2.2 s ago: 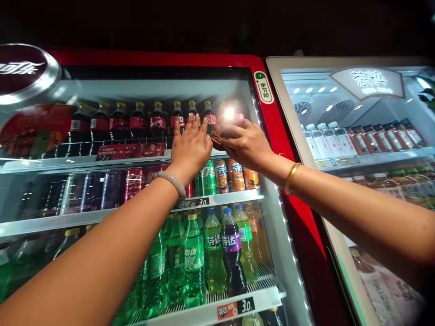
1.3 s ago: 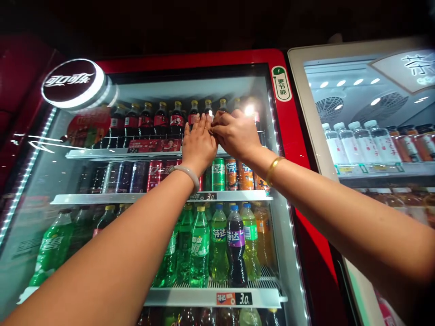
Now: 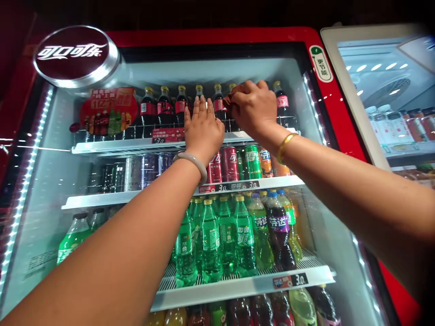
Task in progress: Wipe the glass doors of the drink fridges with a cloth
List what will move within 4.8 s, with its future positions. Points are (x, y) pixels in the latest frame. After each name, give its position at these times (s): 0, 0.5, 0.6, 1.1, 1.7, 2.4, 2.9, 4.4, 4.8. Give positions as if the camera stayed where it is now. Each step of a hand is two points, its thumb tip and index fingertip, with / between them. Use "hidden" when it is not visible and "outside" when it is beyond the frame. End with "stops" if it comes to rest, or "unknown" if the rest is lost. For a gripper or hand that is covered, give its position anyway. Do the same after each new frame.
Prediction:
brown cloth: (233, 101) (229, 108) (213, 104) (199, 109) (175, 122) (171, 123) (170, 124) (141, 127) (97, 136)
left hand: (218, 121)/(211, 100) (208, 122)/(207, 103) (201, 118)/(195, 99) (187, 130)/(188, 110) (171, 132)/(173, 112) (156, 132)/(158, 109) (156, 132)/(156, 111) (112, 150)/(123, 127) (93, 157)/(99, 132)
right hand: (233, 104)/(233, 104) (227, 110)/(229, 112) (212, 110)/(214, 112) (202, 109)/(203, 112) (177, 127)/(179, 128) (174, 128)/(177, 130) (175, 131)/(176, 131) (143, 131)/(145, 127) (102, 147)/(106, 146)

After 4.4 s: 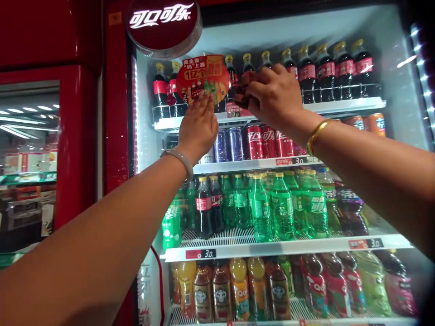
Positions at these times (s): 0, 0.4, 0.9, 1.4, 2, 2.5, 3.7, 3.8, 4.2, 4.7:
brown cloth: (242, 92) (206, 102) (162, 128) (168, 138) (175, 149) (189, 147) (249, 109) (247, 111) hidden hidden
left hand: (216, 117)/(217, 95) (199, 124)/(196, 101) (170, 141)/(165, 120) unknown
right hand: (249, 95)/(240, 94) (213, 113)/(207, 114) (165, 134)/(164, 133) unknown

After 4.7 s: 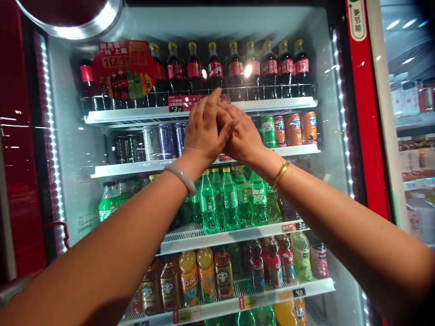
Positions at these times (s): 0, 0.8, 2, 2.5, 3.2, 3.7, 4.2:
brown cloth: hidden (246, 126) (259, 125) (266, 130) (276, 137) (279, 136) (285, 132)
left hand: (237, 122)/(219, 93) (254, 133)/(245, 114) (264, 136)/(261, 121) unknown
right hand: (211, 136)/(205, 110) (259, 124)/(251, 107) (271, 126)/(263, 108) unknown

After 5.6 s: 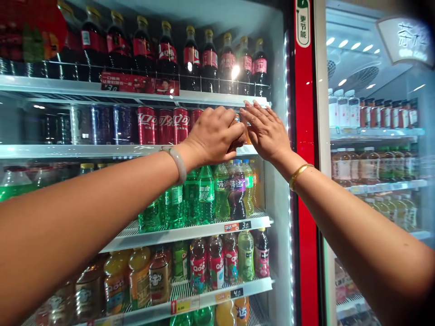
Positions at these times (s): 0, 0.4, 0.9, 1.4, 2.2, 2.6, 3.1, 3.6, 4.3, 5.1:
brown cloth: (239, 138) (246, 137) (253, 136) (260, 136) hidden hidden (263, 138) hidden hidden hidden
left hand: (233, 143)/(238, 129) (251, 147)/(253, 132) (258, 134)/(261, 120) (259, 131)/(261, 113) (267, 177)/(271, 162) (263, 160)/(265, 144) (258, 149)/(261, 132) (260, 158)/(263, 140) (264, 187)/(270, 176) (251, 161)/(256, 141)
right hand: (248, 128)/(238, 109) (252, 127)/(245, 107) (265, 120)/(259, 104) (264, 123)/(260, 106) (272, 143)/(265, 124) (272, 145)/(266, 126) (273, 146)/(266, 126) (271, 147)/(266, 126) (274, 150)/(267, 129) (268, 152)/(265, 131)

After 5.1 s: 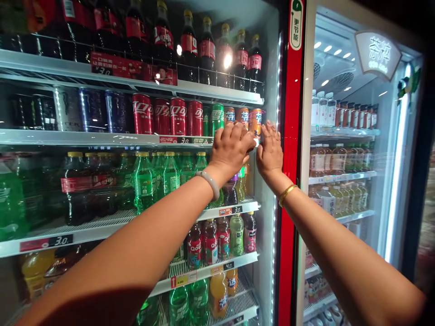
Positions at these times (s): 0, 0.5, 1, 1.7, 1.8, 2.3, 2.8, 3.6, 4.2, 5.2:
brown cloth: hidden (218, 141) (226, 161) (209, 143) (206, 156) (181, 149) (172, 149) (134, 146) (100, 144) (23, 146)
left hand: (245, 153)/(251, 136) (218, 154)/(219, 138) (223, 166)/(226, 151) (213, 162)/(219, 147) (195, 161)/(205, 139) (173, 161)/(172, 133) (166, 169)/(161, 138) (131, 170)/(127, 143) (83, 171)/(84, 143) (28, 187)/(9, 152)
right hand: (260, 146)/(259, 127) (233, 157)/(233, 137) (233, 157)/(232, 138) (199, 192)/(202, 157) (192, 191)/(197, 155) (182, 164)/(178, 156) (173, 160)/(168, 153) (140, 156)/(136, 153) (107, 155)/(110, 156) (31, 161)/(38, 159)

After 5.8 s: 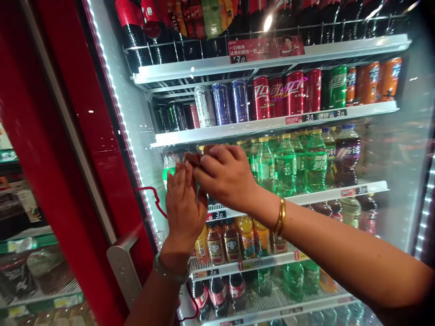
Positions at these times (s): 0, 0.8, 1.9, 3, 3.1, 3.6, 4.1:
brown cloth: (197, 158) (204, 177) (245, 169) (258, 184) (249, 178) (267, 175) (281, 178)
left hand: (201, 188)/(190, 162) (179, 207)/(171, 181) (221, 203)/(217, 182) (229, 206)/(229, 182) (229, 204)/(227, 181) (242, 198)/(237, 175) (261, 196)/(261, 172)
right hand: (201, 171)/(200, 169) (199, 197)/(193, 196) (244, 194)/(245, 181) (262, 194)/(257, 169) (252, 195)/(248, 174) (269, 197)/(275, 174) (289, 197)/(293, 176)

